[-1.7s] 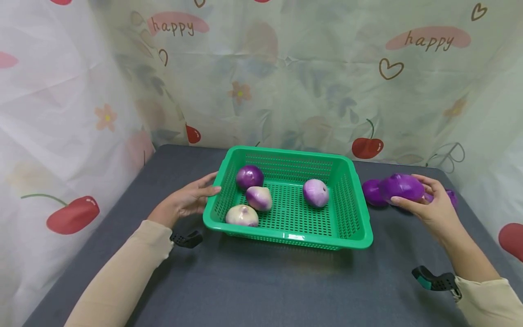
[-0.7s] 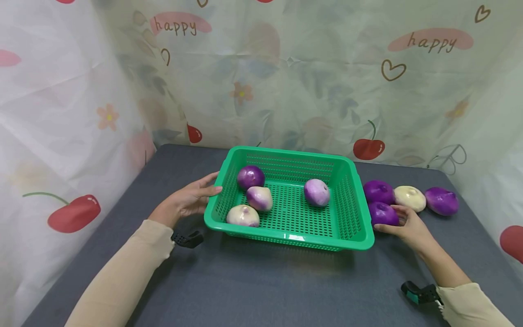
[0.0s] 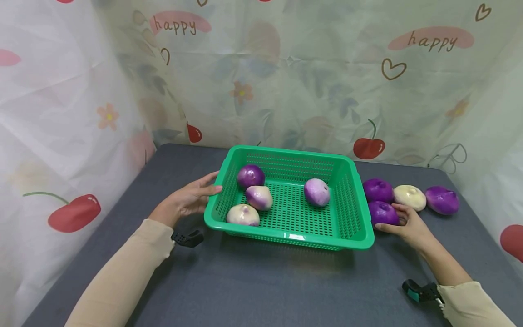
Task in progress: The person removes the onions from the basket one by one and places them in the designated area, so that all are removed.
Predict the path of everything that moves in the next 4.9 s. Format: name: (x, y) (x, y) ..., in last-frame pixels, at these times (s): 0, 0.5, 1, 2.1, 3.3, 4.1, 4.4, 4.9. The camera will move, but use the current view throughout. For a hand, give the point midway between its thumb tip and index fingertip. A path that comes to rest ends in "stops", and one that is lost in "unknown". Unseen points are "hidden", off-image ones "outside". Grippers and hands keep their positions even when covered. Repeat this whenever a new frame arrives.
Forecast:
right hand: (381, 211) (380, 211) (380, 211) (363, 155) (267, 163) (261, 193) (261, 196) (262, 197)

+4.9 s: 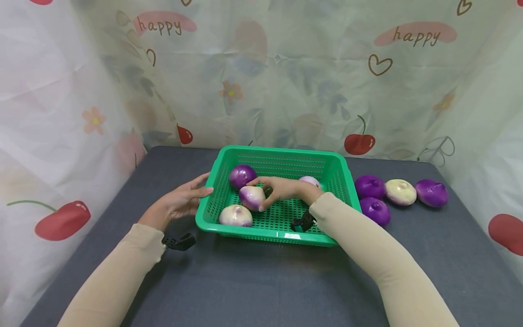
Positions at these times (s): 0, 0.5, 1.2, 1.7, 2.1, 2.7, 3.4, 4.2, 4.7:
white and purple onion: (253, 198) (257, 193) (299, 143) (351, 148) (377, 173) (409, 207) (408, 216) stops
right hand: (254, 197) (257, 192) (296, 144) (346, 147) (372, 173) (401, 201) (401, 209) stops

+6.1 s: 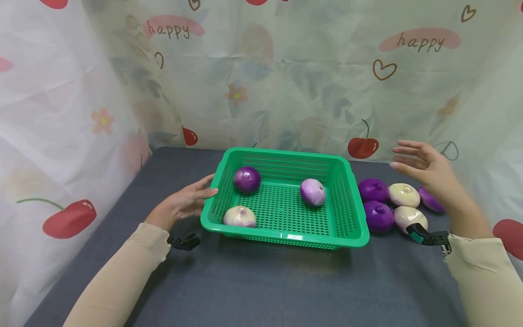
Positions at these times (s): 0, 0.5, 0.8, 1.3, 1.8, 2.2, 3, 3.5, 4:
light purple onion: (313, 193) (313, 193) (313, 193) (313, 193) (311, 194) (311, 196) (306, 173) (333, 162) (371, 159)
right hand: (388, 156) (325, 143) (308, 154) (306, 166) (301, 184) (300, 192) (299, 171) (327, 152) (368, 155)

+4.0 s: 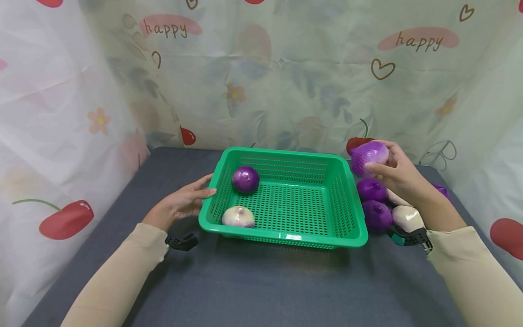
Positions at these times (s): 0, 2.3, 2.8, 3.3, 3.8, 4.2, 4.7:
light purple onion: (369, 159) hidden hidden (444, 223) stops

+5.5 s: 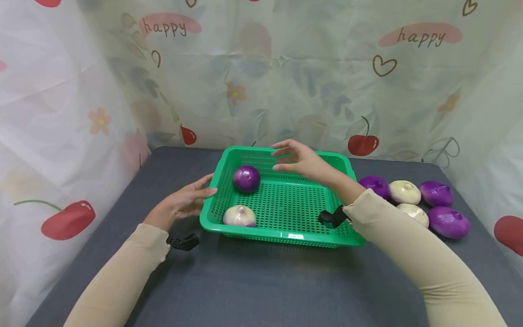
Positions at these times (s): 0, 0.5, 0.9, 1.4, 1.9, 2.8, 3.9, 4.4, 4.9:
white and purple onion: (239, 218) (239, 218) (239, 218) (239, 218) (239, 217) (244, 215) (324, 158) (382, 184) (402, 222)
right hand: (273, 158) (238, 184) (239, 200) (241, 210) (241, 212) (243, 210) (326, 155) (383, 184) (402, 218)

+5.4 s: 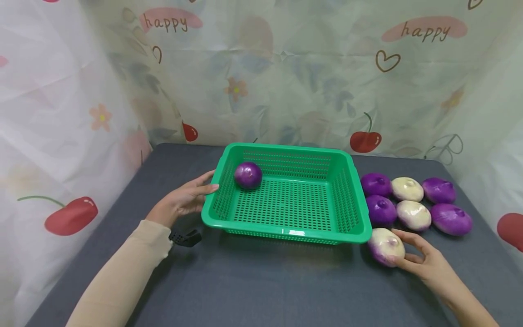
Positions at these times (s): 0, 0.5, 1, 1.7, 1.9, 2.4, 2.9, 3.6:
right hand: (385, 239) (381, 236) (383, 235) (388, 236) (388, 236) (388, 236) (388, 235) (393, 216)

